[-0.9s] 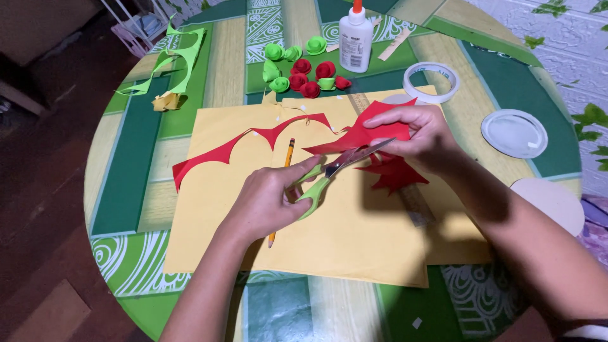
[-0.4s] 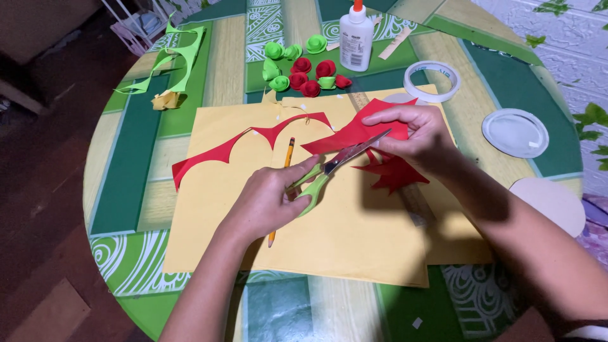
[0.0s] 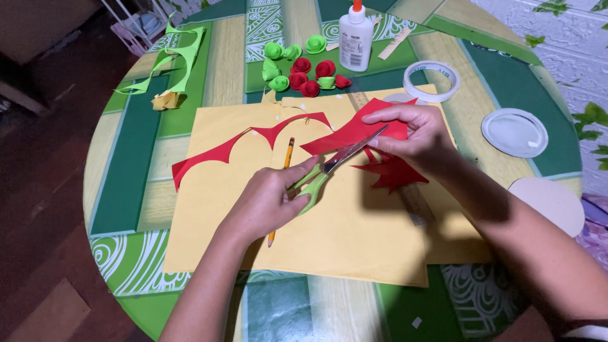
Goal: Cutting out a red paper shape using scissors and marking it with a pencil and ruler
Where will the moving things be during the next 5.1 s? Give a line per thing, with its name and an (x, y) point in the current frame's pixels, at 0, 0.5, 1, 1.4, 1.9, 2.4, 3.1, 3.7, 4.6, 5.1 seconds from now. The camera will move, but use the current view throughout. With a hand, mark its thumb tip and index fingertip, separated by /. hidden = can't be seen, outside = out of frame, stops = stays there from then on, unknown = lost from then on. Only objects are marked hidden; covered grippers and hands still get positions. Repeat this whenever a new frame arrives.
green-handled scissors: (326, 168) (325, 169) (321, 171) (323, 171) (324, 170) (322, 171) (316, 168) (350, 175) (336, 167) (338, 170)
red paper piece: (364, 128) (363, 129) (362, 129) (361, 136) (359, 137) (358, 138) (364, 112) (374, 106) (358, 122) (355, 123)
left hand: (301, 200)/(311, 166) (302, 202)/(311, 172) (293, 198)/(306, 173) (298, 203)/(310, 178) (298, 204)/(311, 176) (297, 199)/(315, 173) (297, 200)/(308, 166) (326, 215)/(336, 172) (321, 202)/(329, 167) (322, 201)/(328, 171)
right hand: (367, 139)/(367, 113) (368, 139)/(367, 113) (386, 135)/(385, 111) (376, 144)/(373, 120) (373, 147)/(369, 124) (374, 148)/(370, 123) (390, 112)/(388, 106) (386, 115)/(389, 90) (369, 141)/(365, 106) (367, 144)/(367, 113)

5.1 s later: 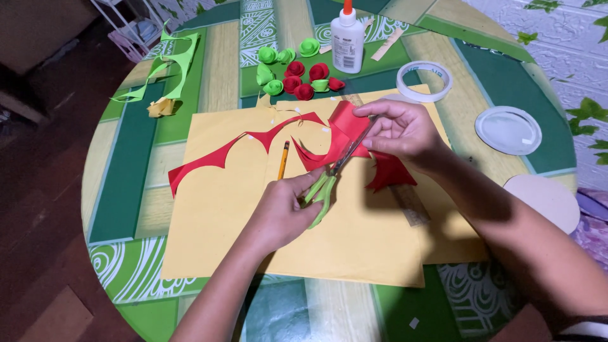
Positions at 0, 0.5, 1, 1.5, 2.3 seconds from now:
green-handled scissors: (333, 172) (334, 172) (333, 172) (332, 172) (315, 183)
red paper piece: (349, 125) (348, 125) (347, 126) (350, 124) (388, 104)
left hand: (317, 203)/(323, 173) (319, 204)/(325, 172) (319, 205)/(327, 172) (316, 203)/(325, 173) (290, 214)/(304, 179)
right hand: (361, 146)/(360, 114) (362, 147)/(361, 116) (363, 147)/(361, 115) (363, 146)/(360, 115) (405, 108)/(394, 89)

